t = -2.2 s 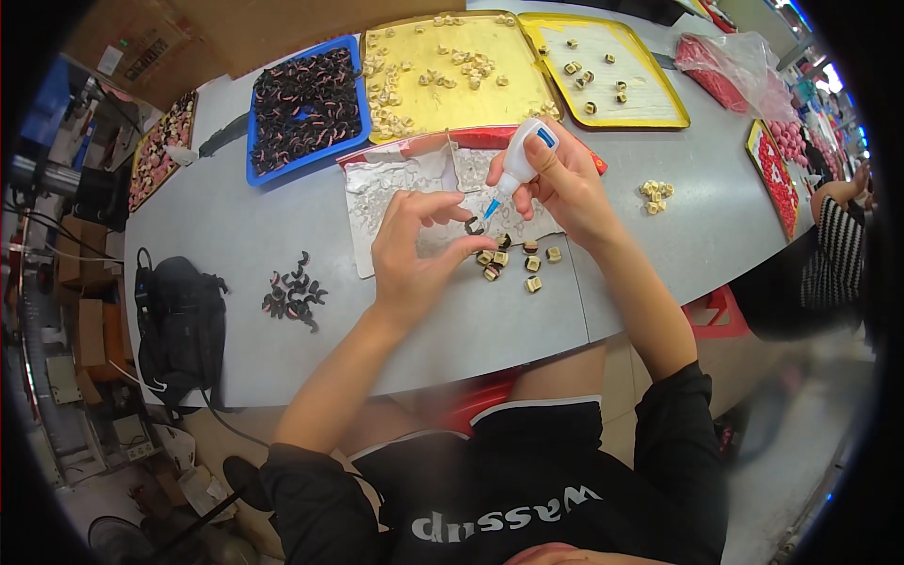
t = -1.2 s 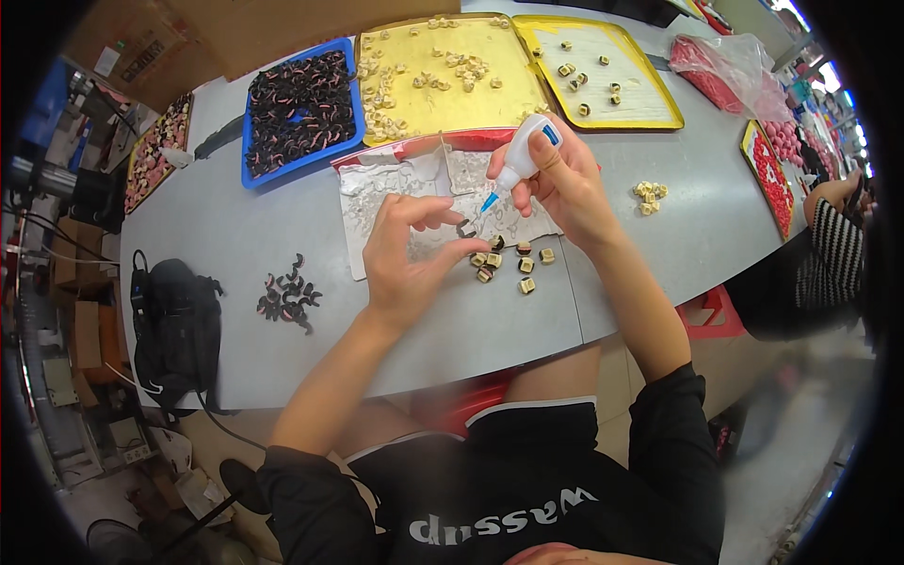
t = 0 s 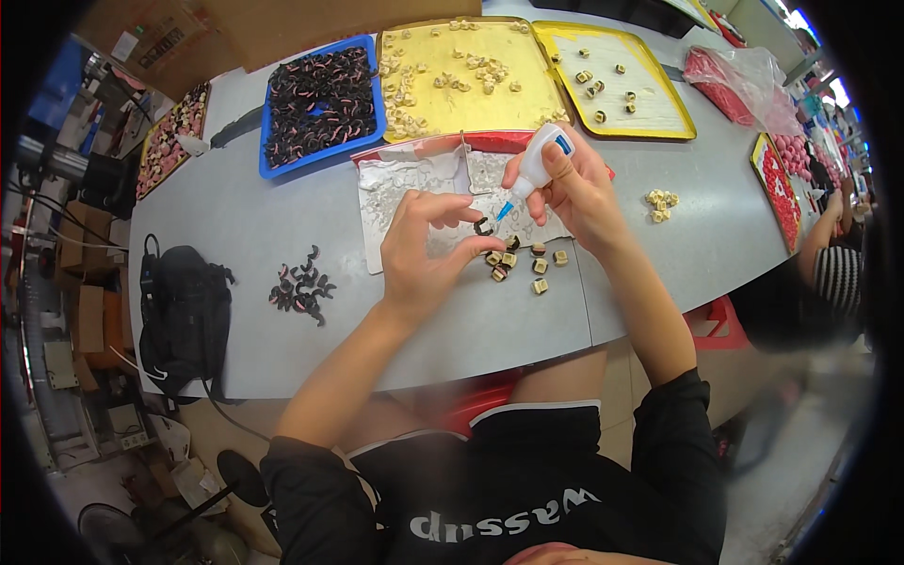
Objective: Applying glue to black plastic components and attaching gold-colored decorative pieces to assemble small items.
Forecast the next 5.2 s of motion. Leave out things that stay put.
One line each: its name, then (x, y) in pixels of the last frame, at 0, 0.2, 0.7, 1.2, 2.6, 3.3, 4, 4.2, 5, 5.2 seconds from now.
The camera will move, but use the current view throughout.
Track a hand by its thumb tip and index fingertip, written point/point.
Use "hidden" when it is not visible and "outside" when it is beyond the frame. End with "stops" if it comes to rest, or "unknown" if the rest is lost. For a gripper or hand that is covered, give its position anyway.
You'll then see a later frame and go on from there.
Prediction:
white glue bottle with blue nozzle: (538, 162) (566, 145) (574, 209) (558, 201) stops
curved black plastic piece: (480, 226) (480, 222) (438, 198) (438, 189) (487, 212) (486, 220) (504, 245) (509, 246) (525, 297) (522, 309)
small gold decorative piece: hidden hidden hidden hidden (495, 214) (497, 219) (514, 245) (517, 248) (532, 297) (530, 309)
left hand: (494, 240)/(462, 201) (497, 240)/(462, 199) (466, 209)/(421, 173) (463, 199)/(422, 168) (493, 231)/(460, 179) (502, 237)/(460, 191) (512, 258)/(492, 233) (514, 260)/(496, 232) (519, 300)/(524, 285) (515, 311)/(521, 298)
right hand: (555, 139)/(533, 147) (587, 122)/(559, 129) (561, 226)/(578, 195) (638, 215)/(645, 212) (509, 230)/(511, 214) (510, 235)/(511, 215) (517, 246)/(509, 222) (520, 249)/(521, 215) (532, 305)/(537, 240) (526, 319)/(533, 249)

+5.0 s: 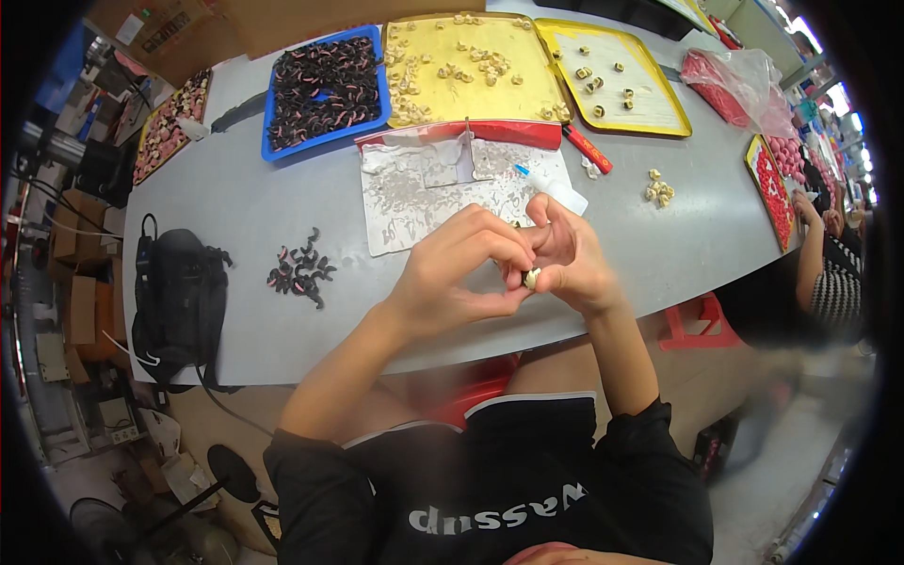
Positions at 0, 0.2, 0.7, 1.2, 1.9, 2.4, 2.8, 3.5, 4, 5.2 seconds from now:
curved black plastic piece: (525, 278) (523, 290) (514, 265) (519, 269) (501, 225) (513, 250) (548, 208) (550, 207) (541, 215) hidden
small gold decorative piece: (533, 278) (531, 290) (521, 260) (527, 265) (510, 223) (521, 249) (557, 209) (556, 214) (543, 225) hidden
left hand: (519, 282)/(525, 265) (515, 293)/(523, 277) (521, 288)/(511, 251) (518, 286)/(524, 247) (502, 245)/(500, 214) (508, 257)/(510, 239) (475, 208)/(493, 159) (484, 222)/(500, 206) (487, 224)/(499, 213) (480, 215)/(515, 193)
right hand: (533, 286)/(537, 224) (527, 300)/(533, 232) (544, 273)/(535, 226) (521, 278)/(514, 245) unknown

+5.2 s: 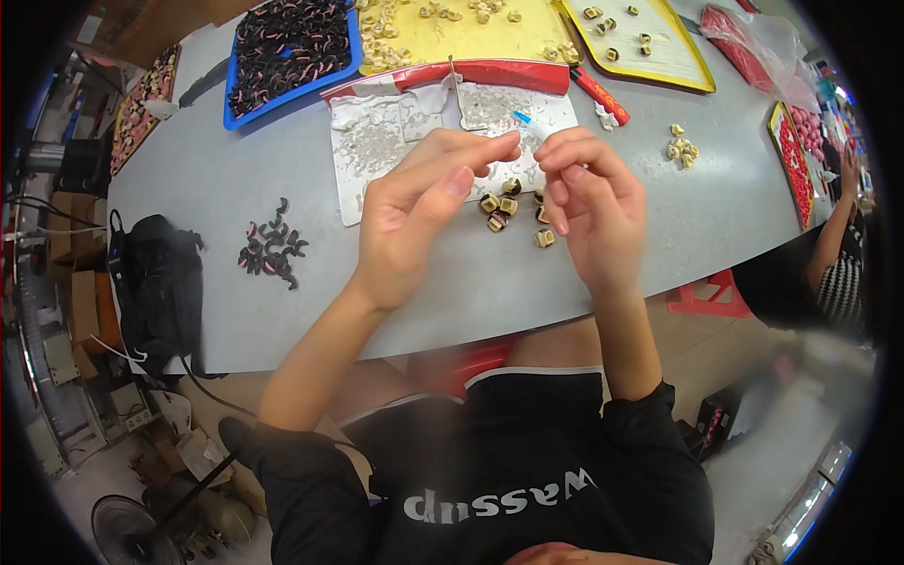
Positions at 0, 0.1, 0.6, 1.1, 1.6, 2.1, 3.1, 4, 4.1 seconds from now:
left hand: (464, 177)/(511, 147) (467, 180)/(512, 150) (490, 207)/(513, 163) (502, 231)/(520, 166) (489, 215)/(523, 161) (533, 262)/(540, 153) (475, 168)/(468, 154) (488, 174)/(483, 142) (497, 175)/(490, 144)
right hand: (571, 181)/(555, 153) (556, 173)/(543, 146) (533, 177)/(530, 150) (530, 174)/(534, 159) (542, 167)/(550, 149) (540, 164)/(550, 146) (554, 128)/(530, 101) (513, 139)/(496, 145) (530, 134)/(507, 141)

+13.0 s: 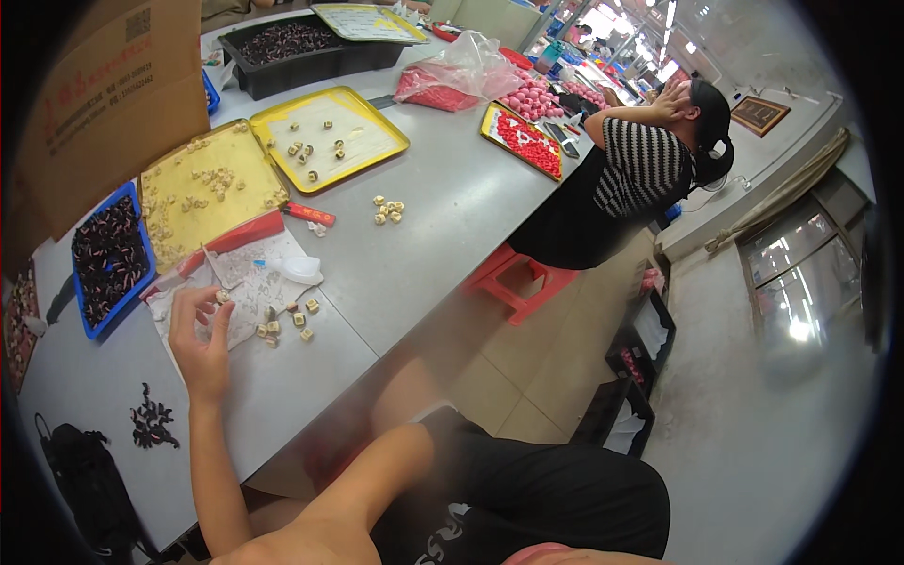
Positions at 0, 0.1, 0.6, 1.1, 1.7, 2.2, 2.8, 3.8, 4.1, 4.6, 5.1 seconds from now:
left hand: (229, 307)/(218, 297) (235, 304)/(225, 294) (206, 301)/(197, 292) (206, 305)/(194, 292) (209, 306)/(201, 293) (214, 306)/(204, 294) (226, 316)/(209, 309) (212, 331)/(200, 322) stops

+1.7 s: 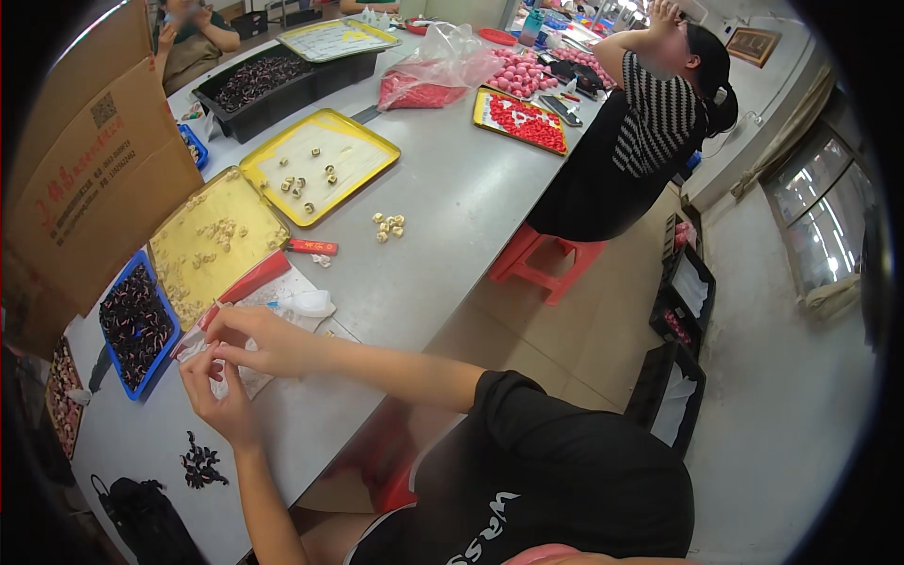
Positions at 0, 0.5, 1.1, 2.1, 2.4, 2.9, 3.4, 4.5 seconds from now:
left hand: (226, 356)/(216, 346) (230, 356)/(218, 347) (242, 363)/(224, 361) (234, 378)/(220, 373) stops
right hand: (220, 356)/(218, 344) (226, 356)/(218, 339) (234, 361)/(229, 359) (231, 375)/(237, 392) stops

